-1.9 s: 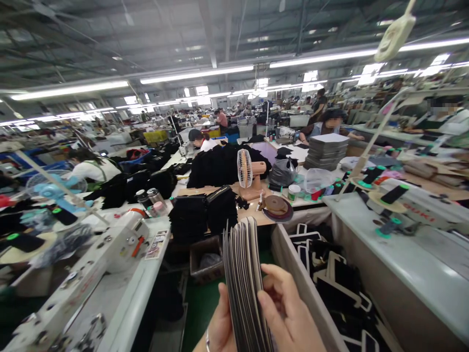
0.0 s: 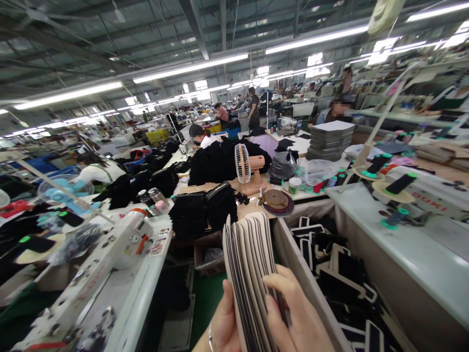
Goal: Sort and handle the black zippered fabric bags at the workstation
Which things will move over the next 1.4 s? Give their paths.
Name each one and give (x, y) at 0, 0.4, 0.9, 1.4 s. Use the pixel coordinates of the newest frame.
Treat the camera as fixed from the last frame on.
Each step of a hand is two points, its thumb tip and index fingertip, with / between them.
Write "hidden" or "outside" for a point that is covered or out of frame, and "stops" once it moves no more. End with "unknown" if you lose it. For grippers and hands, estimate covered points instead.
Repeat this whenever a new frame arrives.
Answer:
left hand: (228, 281)/(269, 291) (228, 278)/(270, 296) (230, 277)/(270, 283) (231, 275)/(268, 280)
right hand: (271, 301)/(265, 285) (267, 298)/(260, 286) (263, 300)/(256, 287) (263, 303)/(256, 290)

